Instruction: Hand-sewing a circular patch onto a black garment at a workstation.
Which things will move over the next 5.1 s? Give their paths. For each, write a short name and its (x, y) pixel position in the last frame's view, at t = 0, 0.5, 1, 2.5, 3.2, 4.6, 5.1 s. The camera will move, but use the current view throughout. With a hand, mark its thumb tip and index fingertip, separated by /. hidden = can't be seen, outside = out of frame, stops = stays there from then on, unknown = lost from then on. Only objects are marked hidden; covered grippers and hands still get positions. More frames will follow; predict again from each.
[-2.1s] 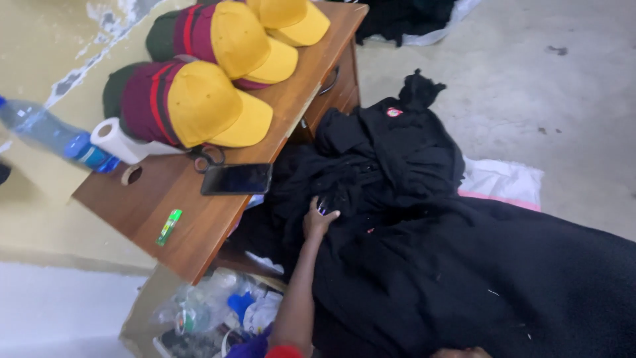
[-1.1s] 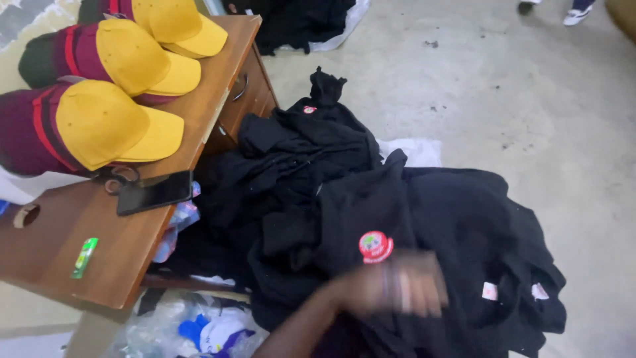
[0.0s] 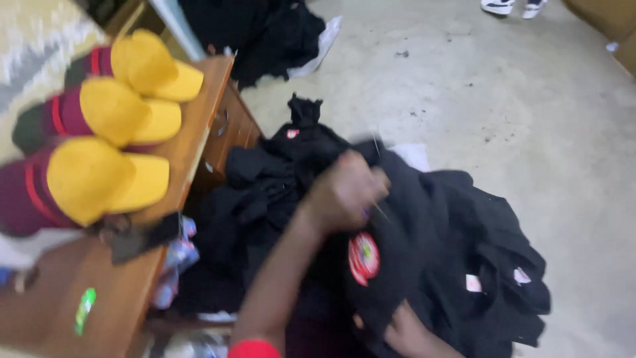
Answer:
black sweater with round red patch: (383, 239) (410, 244) (424, 254) (392, 249) stops
purple thread snips: (371, 209) (377, 294) (336, 318) (408, 294) (404, 284) (409, 284) (411, 289)
left hand: (381, 195)/(380, 199) (393, 279)/(406, 272) (362, 316)/(371, 320) (412, 304)/(410, 277) (403, 290)/(406, 270) (409, 289)/(409, 267) (411, 289)/(415, 270)

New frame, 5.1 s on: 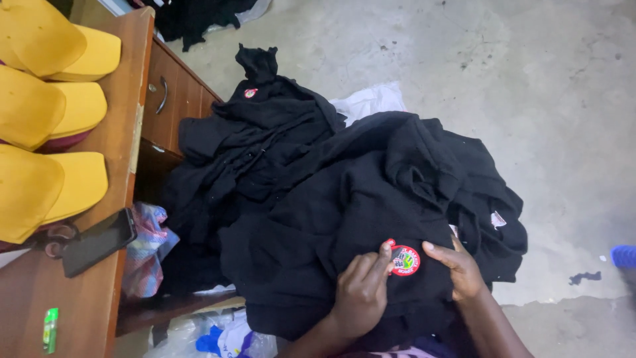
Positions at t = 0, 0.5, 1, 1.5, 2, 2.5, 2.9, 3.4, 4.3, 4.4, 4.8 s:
purple thread snips: (388, 267) (383, 260) (383, 258) (382, 261) (376, 253) (372, 251) (381, 246) (382, 255) (388, 238) stops
left hand: (387, 266)/(388, 246) (383, 263)/(379, 246) (385, 263)/(381, 245) (382, 264)/(382, 246) (379, 259)/(387, 243) (378, 254)/(384, 245) (388, 251)/(394, 237) (388, 260)/(396, 245) (383, 246)/(403, 245) (385, 246)/(404, 244) (390, 249)/(404, 242)
right hand: (424, 246)/(421, 227) (428, 245)/(418, 231) (429, 245)/(419, 230) (432, 242)/(419, 228) (431, 253)/(416, 233) (425, 253)/(414, 229) (419, 249)/(414, 226) (419, 250)/(413, 229) (411, 255)/(403, 239) (411, 256)/(404, 240) (411, 254)/(404, 233)

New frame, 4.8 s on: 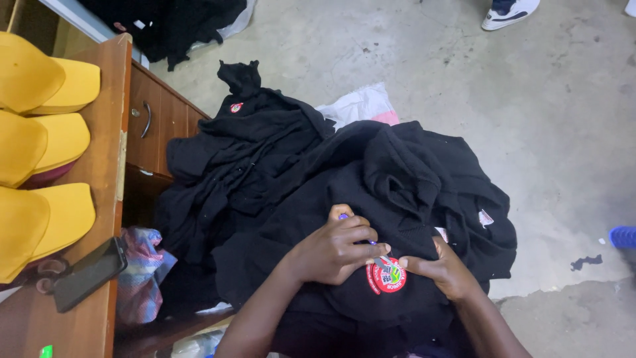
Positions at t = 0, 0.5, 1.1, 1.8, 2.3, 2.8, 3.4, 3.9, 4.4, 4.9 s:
purple thread snips: (373, 246) (379, 250) (378, 249) (364, 258) (375, 300) (375, 299) (380, 292) (378, 284) stops
left hand: (374, 259)/(388, 250) (380, 256)/(389, 255) (376, 250)/(390, 252) (369, 268)/(377, 250) (381, 301)/(374, 284) (381, 300)/(376, 280) (385, 300)/(378, 278) (380, 295)/(373, 275) (382, 292)/(377, 275) (382, 293)/(379, 276)
right hand: (398, 260)/(391, 240) (399, 262)/(392, 237) (399, 260)/(389, 239) (399, 258)/(390, 239) (398, 264)/(414, 273) (398, 263)/(413, 273) (398, 260)/(399, 259) (398, 260)/(400, 257) (398, 261)/(395, 250) (400, 261)/(396, 250)

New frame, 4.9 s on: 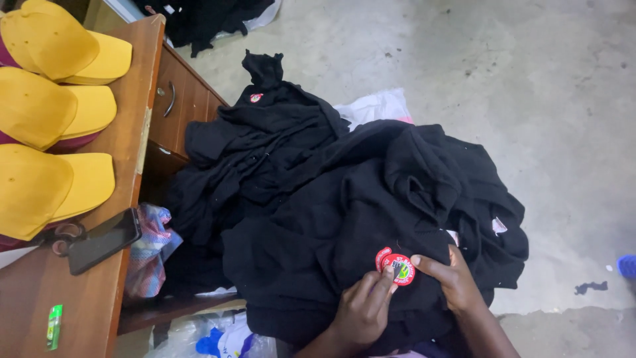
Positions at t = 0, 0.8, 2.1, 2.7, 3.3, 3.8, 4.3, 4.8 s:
purple thread snips: (392, 276) (380, 282) (380, 281) (382, 277) (386, 278) (384, 278) (377, 274) (373, 274)
left hand: (392, 286)/(391, 269) (381, 288)/(382, 269) (379, 286)/(381, 268) (379, 285)/(384, 268) (384, 286)/(387, 270) (383, 285)/(385, 269) (375, 279)/(389, 266) (378, 283)/(382, 266)

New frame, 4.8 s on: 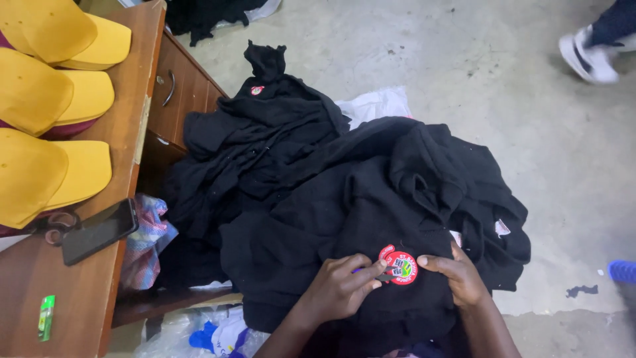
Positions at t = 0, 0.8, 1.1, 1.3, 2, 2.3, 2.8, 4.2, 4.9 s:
purple thread snips: (376, 274) (386, 274) (381, 277) (383, 277) (386, 272) (387, 271) (377, 276) (384, 274) (397, 347)
left hand: (380, 283)/(385, 266) (381, 280)/(387, 266) (382, 282)/(384, 265) (381, 283)/(386, 266) (384, 278)/(388, 266) (381, 277)/(386, 267) (375, 280)/(378, 264) (380, 276)/(387, 262) (413, 355)/(427, 345)
right hand: (417, 261)/(414, 237) (418, 260)/(410, 238) (418, 261)/(409, 240) (418, 262)/(412, 235) (419, 262)/(411, 244) (419, 264)/(411, 239) (422, 260)/(412, 234) (424, 259)/(412, 242) (427, 243)/(445, 239)

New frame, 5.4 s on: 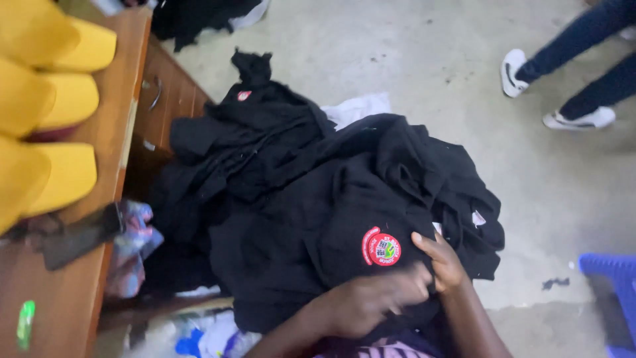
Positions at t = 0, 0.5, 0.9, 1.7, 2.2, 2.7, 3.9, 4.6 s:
purple thread snips: (399, 295) (343, 229) (340, 256) (371, 265) (376, 264) (378, 267) (375, 267) (369, 261)
left hand: (380, 292)/(402, 289) (337, 230)/(345, 210) (356, 250)/(345, 224) (375, 269)/(377, 253) (376, 265)/(379, 253) (374, 270)/(378, 257) (373, 269)/(378, 256) (378, 260)/(382, 252)
right hand: (413, 240)/(404, 228) (412, 240)/(405, 227) (405, 241)/(400, 227) (404, 239)/(396, 225) (404, 238)/(394, 223) (395, 258)/(396, 223) stops

